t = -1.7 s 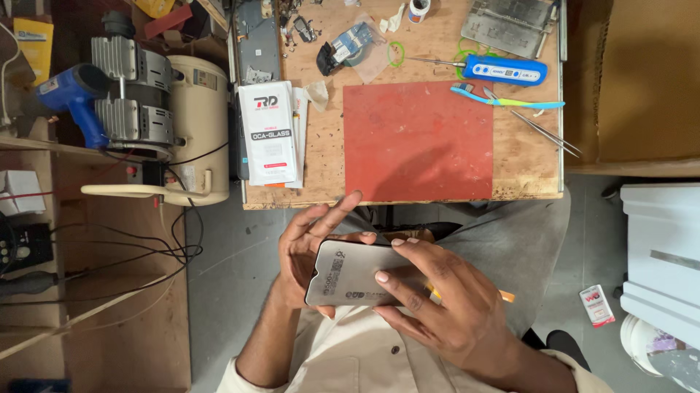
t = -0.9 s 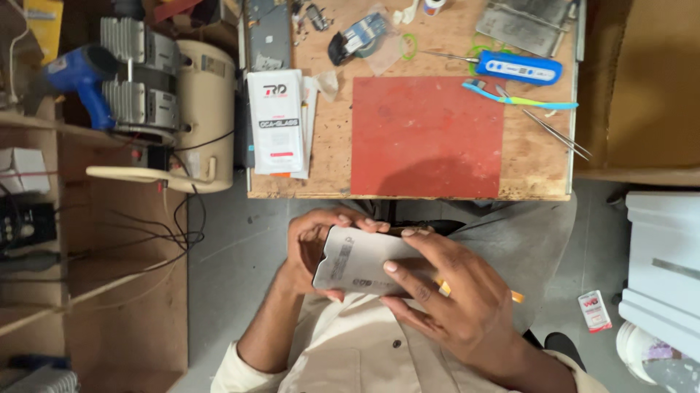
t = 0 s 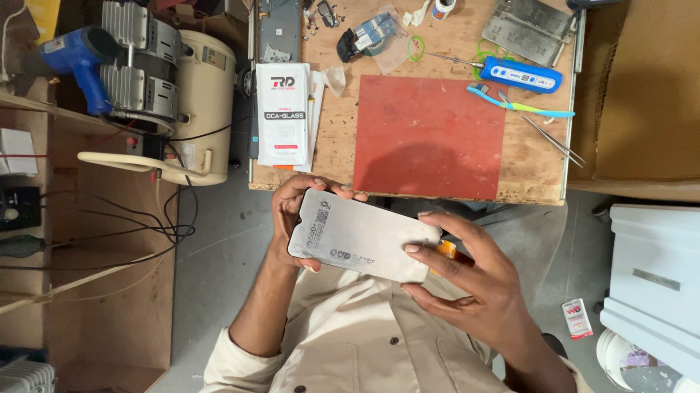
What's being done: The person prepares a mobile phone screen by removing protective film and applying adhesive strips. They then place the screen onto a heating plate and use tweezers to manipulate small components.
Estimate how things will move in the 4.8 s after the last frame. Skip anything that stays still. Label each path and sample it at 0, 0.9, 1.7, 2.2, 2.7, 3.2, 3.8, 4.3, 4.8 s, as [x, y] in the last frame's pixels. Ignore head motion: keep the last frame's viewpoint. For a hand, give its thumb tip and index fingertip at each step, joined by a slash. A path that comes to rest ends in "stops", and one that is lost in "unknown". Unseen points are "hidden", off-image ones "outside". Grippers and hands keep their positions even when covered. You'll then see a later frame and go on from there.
phone screen with orange flex cable: [364, 237] [358, 233] [355, 232] [353, 233] [353, 234] [350, 234] [344, 254] [338, 260] [340, 262]
left hand: [315, 270]/[323, 187] [359, 283]/[373, 201] [359, 280]/[373, 199] [358, 280]/[365, 198] [352, 283]/[366, 203] [354, 282]/[368, 203] [350, 305]/[364, 222] [347, 311]/[364, 233] [343, 315]/[363, 234]
right hand: [406, 285]/[409, 246] [403, 282]/[412, 246] [406, 290]/[417, 253] [407, 293]/[444, 231] [407, 297]/[463, 220] [405, 295]/[418, 255] [399, 310]/[412, 271] [390, 317]/[400, 277] [388, 318]/[396, 283]

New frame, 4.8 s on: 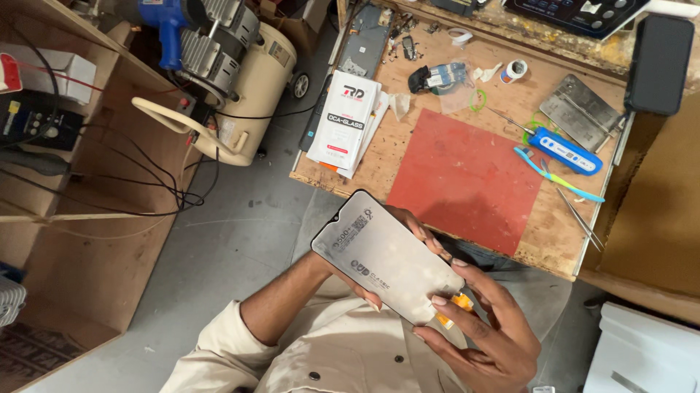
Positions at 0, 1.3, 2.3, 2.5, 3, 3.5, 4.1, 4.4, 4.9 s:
phone screen with orange flex cable: [386, 259] [377, 249] [375, 248] [376, 245] [374, 243] [376, 242] [373, 247] [375, 251] [376, 245]
left hand: [375, 308]/[418, 240] [365, 300]/[411, 231] [362, 301]/[410, 236] [362, 296]/[408, 230] [363, 296]/[406, 233] [366, 290]/[409, 228] [368, 286]/[409, 225] stops
right hand: [413, 325]/[437, 294] [408, 323]/[434, 286] [407, 323]/[430, 287] [407, 323]/[431, 285] [409, 317]/[454, 260] [408, 307]/[446, 250] [406, 310]/[445, 258] [416, 322]/[446, 261] [410, 309]/[444, 249]

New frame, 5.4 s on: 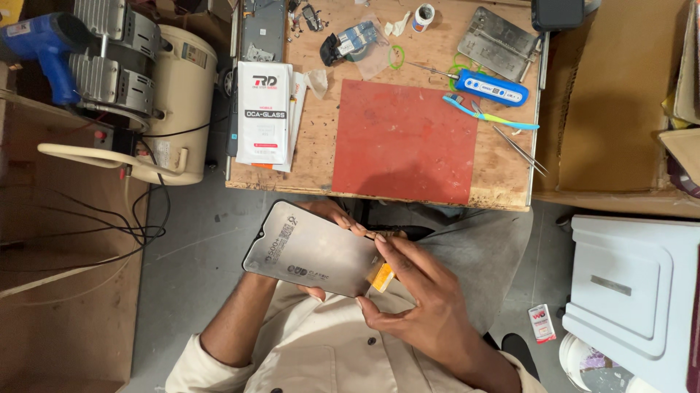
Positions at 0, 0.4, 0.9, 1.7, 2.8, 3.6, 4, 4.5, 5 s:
phone screen with orange flex cable: [313, 250] [313, 246] [313, 247] [315, 244] [339, 203] [329, 182] [310, 186] [315, 188] [316, 190]
left hand: [320, 287]/[346, 211] [322, 286]/[347, 209] [321, 286]/[348, 210] [322, 281]/[357, 211] [320, 227]/[327, 227] [328, 191]/[328, 143] [271, 205]/[329, 144] [272, 198]/[340, 151] [269, 197]/[339, 151]
right hand: [364, 299]/[382, 236] [362, 302]/[380, 237] [359, 304]/[383, 239] [346, 300]/[375, 235] [371, 246]/[371, 221] [355, 221]/[359, 204] [364, 224]/[368, 192] [358, 238]/[358, 205] [355, 242]/[356, 206]

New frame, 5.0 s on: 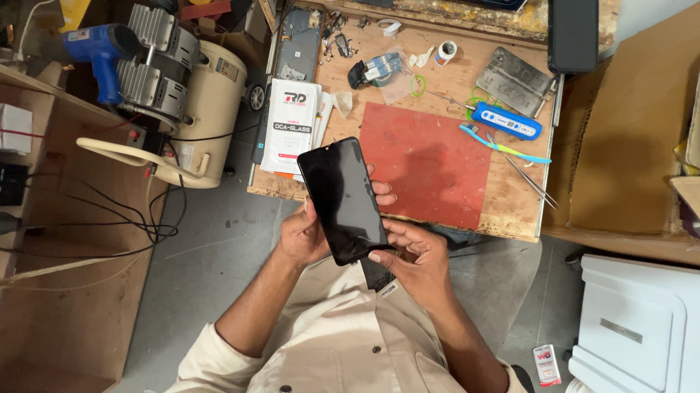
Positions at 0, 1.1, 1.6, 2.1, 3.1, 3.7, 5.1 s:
left hand: [305, 201]/[367, 166] [305, 198]/[361, 171] [292, 186]/[354, 158] [294, 186]/[354, 165] [289, 170]/[354, 155] [290, 169]/[354, 157] [314, 194]/[370, 174]

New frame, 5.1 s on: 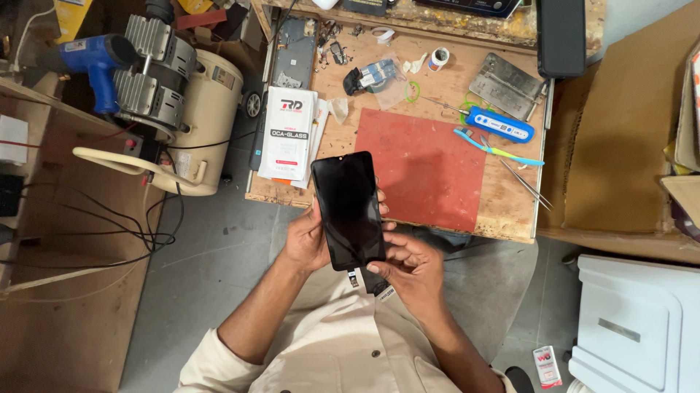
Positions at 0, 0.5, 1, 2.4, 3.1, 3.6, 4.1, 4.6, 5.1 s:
phone screen with orange flex cable: [349, 211] [349, 213] [351, 211] [349, 208] [367, 224] [367, 204] [352, 216] [350, 214] [347, 211]
left hand: [314, 200]/[369, 180] [313, 204]/[371, 186] [316, 201]/[369, 181] [313, 214]/[375, 169] [335, 236]/[394, 198] [368, 218]/[376, 175] [307, 193]/[374, 176] [303, 184]/[370, 171] [296, 176]/[366, 167]
right hand: [371, 264]/[377, 236] [371, 264]/[377, 238] [372, 265]/[377, 238] [397, 257]/[393, 240] [385, 259]/[384, 249] [371, 261]/[379, 234] [458, 225]/[448, 235] [454, 235]/[454, 228] [449, 235]/[447, 239]

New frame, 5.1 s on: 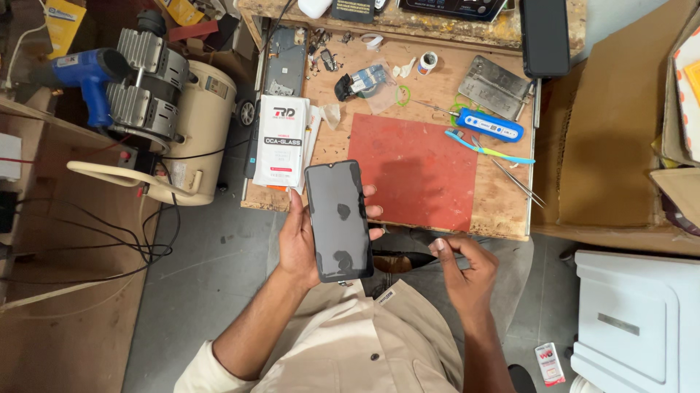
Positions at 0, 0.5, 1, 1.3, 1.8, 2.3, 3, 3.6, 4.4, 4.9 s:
phone screen with orange flex cable: [338, 221] [335, 219] [335, 221] [335, 220] [333, 221] [337, 221] [357, 223] [419, 190] [406, 173] [411, 169]
left hand: [287, 188]/[354, 176] [284, 187]/[346, 173] [282, 189]/[348, 175] [284, 189]/[350, 175] [282, 190]/[348, 173] [299, 197]/[349, 177] [354, 213]/[351, 173] [401, 194]/[401, 189] [394, 178]/[387, 170] [398, 174]/[390, 169]
right hand: [439, 239]/[437, 243] [456, 269]/[451, 273] [455, 265]/[451, 271] [455, 262]/[448, 268] [452, 262]/[445, 266] [400, 268]/[391, 264] [366, 283]/[373, 238] [421, 211]/[423, 196] [414, 185]/[420, 175] outside

